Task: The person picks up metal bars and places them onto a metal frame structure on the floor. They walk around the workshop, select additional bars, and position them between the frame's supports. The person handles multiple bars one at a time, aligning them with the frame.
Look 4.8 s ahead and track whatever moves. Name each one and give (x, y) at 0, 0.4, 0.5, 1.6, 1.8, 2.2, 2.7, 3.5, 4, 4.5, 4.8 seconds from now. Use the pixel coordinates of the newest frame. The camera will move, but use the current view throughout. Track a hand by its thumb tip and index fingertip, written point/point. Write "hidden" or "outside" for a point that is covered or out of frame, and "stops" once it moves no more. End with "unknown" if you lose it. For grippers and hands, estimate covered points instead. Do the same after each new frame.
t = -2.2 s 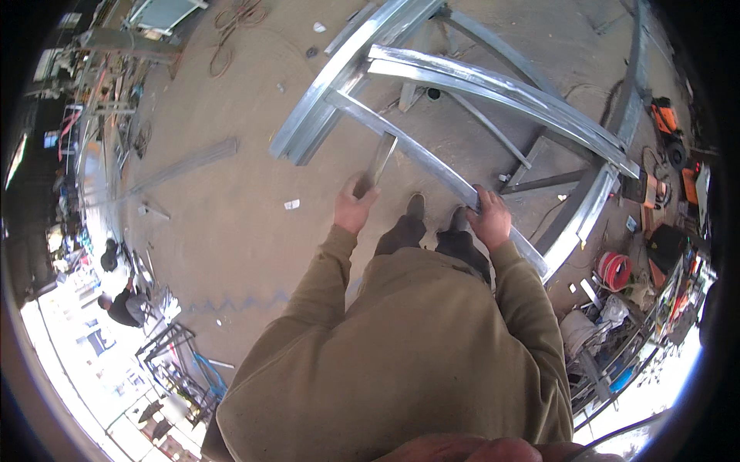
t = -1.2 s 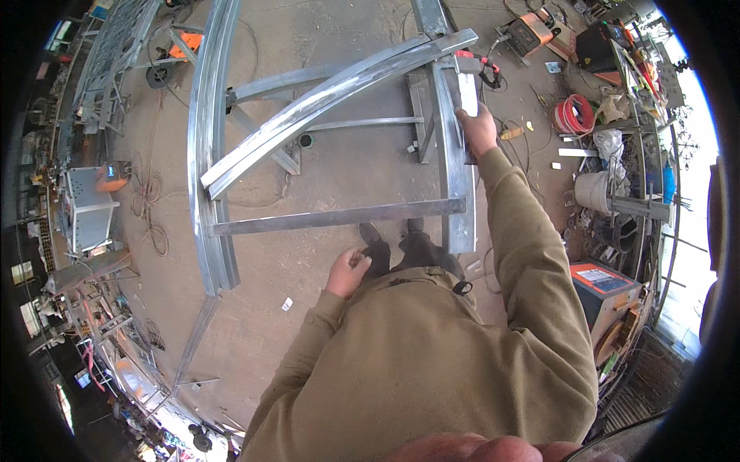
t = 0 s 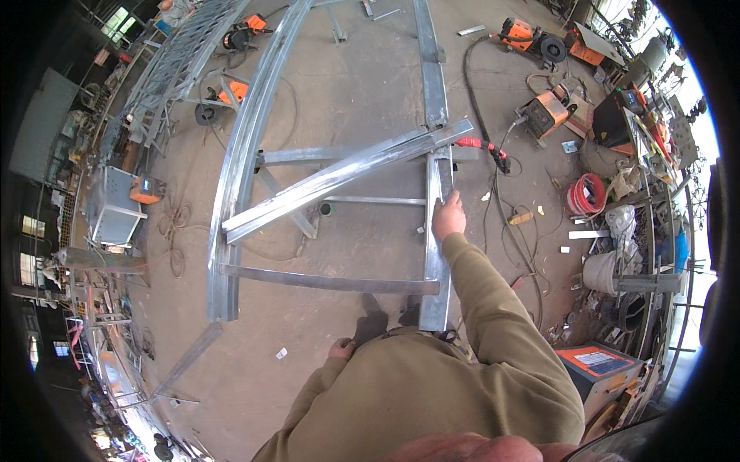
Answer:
short flat steel tube: (445, 182) (445, 182) (446, 181) (445, 179) (413, 217) hidden hidden hidden hidden hidden hidden
left hand: (355, 342)/(351, 340) (356, 344)/(351, 343) (355, 343)/(352, 342) (353, 363)/(351, 361) (337, 365)/(337, 363) (338, 393)/(335, 389) (337, 406)/(347, 404) (324, 441)/(330, 434) (324, 457)/(329, 450) outside outside
right hand: (439, 201)/(455, 193) (439, 201)/(455, 193) (438, 201)/(457, 192) (445, 192)/(469, 177) (375, 235)/(383, 216) (266, 344)/(264, 339) (249, 387)/(252, 383) outside outside outside outside

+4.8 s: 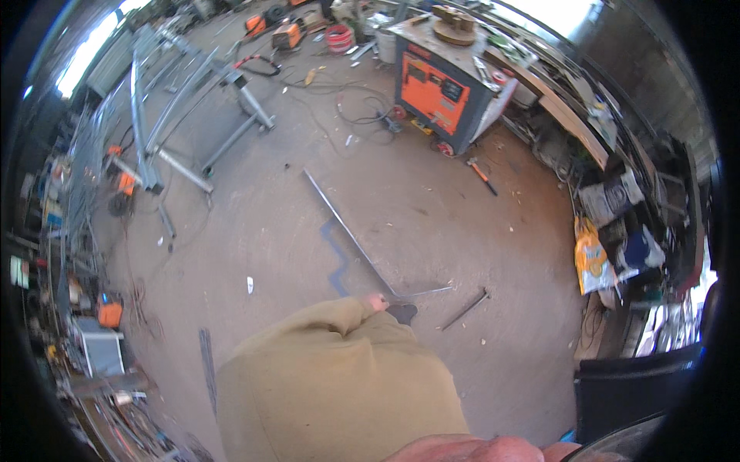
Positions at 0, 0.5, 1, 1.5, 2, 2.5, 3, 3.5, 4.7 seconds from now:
left hand: (389, 305)/(384, 302) (383, 318)/(378, 317) (378, 340)/(374, 337) (375, 350)/(372, 348) (375, 339)/(371, 336) stops
right hand: (443, 343)/(433, 339) (463, 337)/(453, 335) (475, 361)/(464, 358) (470, 367)/(460, 364) (471, 359)/(459, 357) stops

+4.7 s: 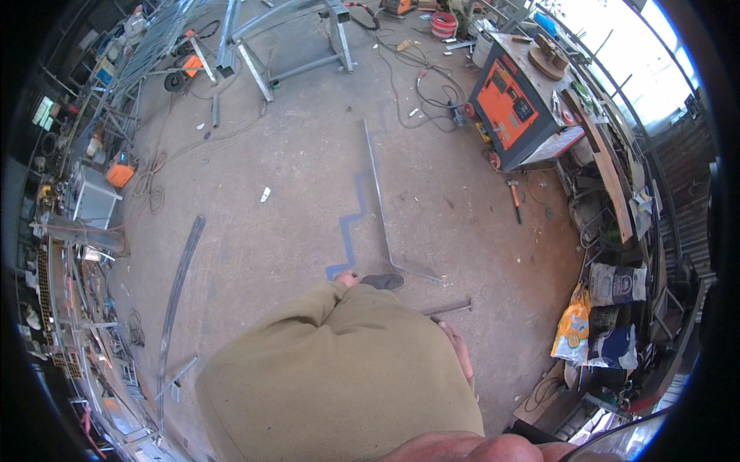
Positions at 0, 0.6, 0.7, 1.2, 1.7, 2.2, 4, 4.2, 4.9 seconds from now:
left hand: (362, 280)/(356, 276) (361, 279)/(356, 275) (361, 279)/(356, 275) (359, 279)/(355, 276) (352, 279)/(348, 276) (351, 282)/(348, 277) (326, 230)/(323, 235) (332, 201)/(329, 206) (353, 118)/(350, 125)
right hand: (443, 326)/(433, 321) (441, 326)/(432, 321) (441, 325)/(432, 321) (440, 326)/(431, 321) (437, 329)/(426, 324) (437, 342)/(427, 334) (381, 159)/(376, 170) (393, 114)/(386, 125) (413, 46)/(408, 56)

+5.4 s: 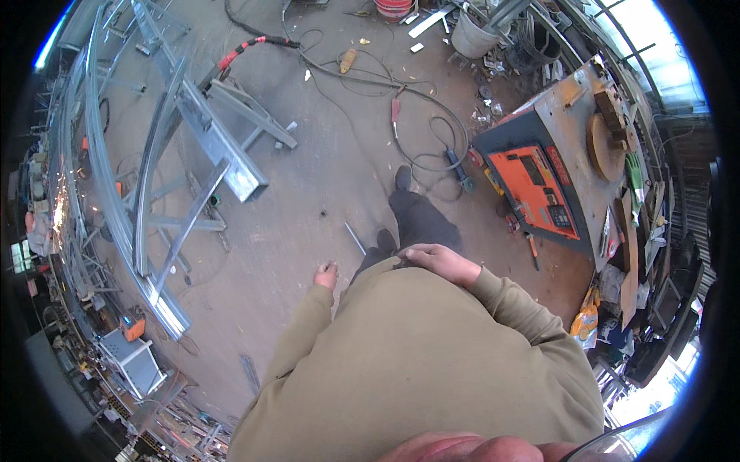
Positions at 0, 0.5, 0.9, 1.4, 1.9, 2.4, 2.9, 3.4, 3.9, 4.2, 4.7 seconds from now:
left hand: (334, 263)/(335, 264) (325, 190)/(323, 194) (333, 129)/(330, 132) (404, 117)/(400, 116) (472, 339)/(472, 334) (399, 440)/(402, 435) (419, 417)/(418, 414) (370, 447)/(372, 443) outside outside outside
right hand: (411, 251)/(402, 259) (403, 136)/(400, 147) (437, 135)/(426, 144) (438, 243)/(431, 234) (384, 361)/(385, 351) (347, 307)/(351, 300) (333, 395)/(337, 390) (312, 419)/(312, 414) (303, 442)/(305, 439) (289, 456)/(291, 455) outside/(288, 461)

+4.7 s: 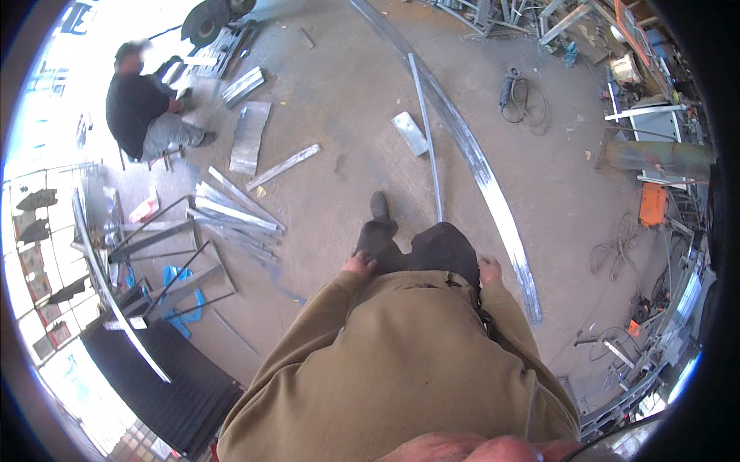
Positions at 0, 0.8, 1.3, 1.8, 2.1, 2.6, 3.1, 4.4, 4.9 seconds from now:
wide rectangular steel tube offcut: (410, 133) (408, 130) (407, 131) (420, 117) (425, 111) (444, 101) (477, 117) (492, 97) (527, 123)
left hand: (375, 262)/(366, 253) (372, 196)/(362, 178) (372, 187)/(365, 171) (372, 191)/(365, 175) (370, 192)/(363, 177) (367, 197)/(359, 187) (432, 109)/(442, 124) (473, 100)/(479, 112) (507, 118)/(504, 132)
right hand: (479, 259)/(480, 257) (408, 152)/(422, 136) (409, 133)/(412, 130) (440, 114)/(422, 117) (443, 111)/(415, 111) (463, 103)/(443, 93) (504, 124)/(473, 111) (505, 141)/(495, 145) (536, 157)/(522, 158)

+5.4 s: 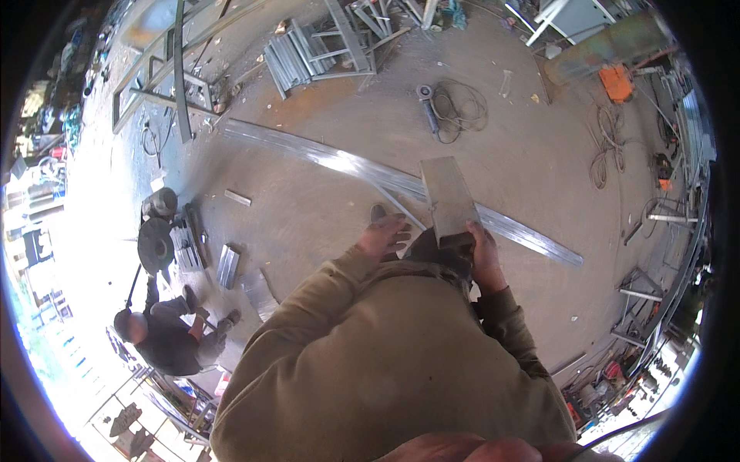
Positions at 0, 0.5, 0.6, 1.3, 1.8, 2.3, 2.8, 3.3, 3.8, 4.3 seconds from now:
wide rectangular steel tube offcut: (449, 200) (421, 96) (415, 75) (411, 49) (388, 57) (388, 57) (388, 57) (388, 57) hidden hidden
narrow steel tube with rusty side: hidden (367, 21) (367, 21) (367, 21) (362, 18) (361, 7) outside outside (636, 68) (661, 251)
left hand: (400, 221)/(404, 219) (352, 190)/(356, 190) (352, 179)/(353, 180) (340, 83)/(330, 80) (341, 77)/(334, 72) (337, 75)/(331, 73) (369, 5)/(368, 10) outside (592, 46)/(594, 61) (643, 196)/(637, 200)
right hand: (473, 223)/(464, 228) (447, 107)/(443, 119) (438, 84)/(436, 98) (418, 57)/(416, 64) (380, 38)/(385, 30) (373, 26)/(375, 28) outside/(383, 8) (469, 7)/outside (596, 129)/(589, 128) (613, 276)/(605, 273)

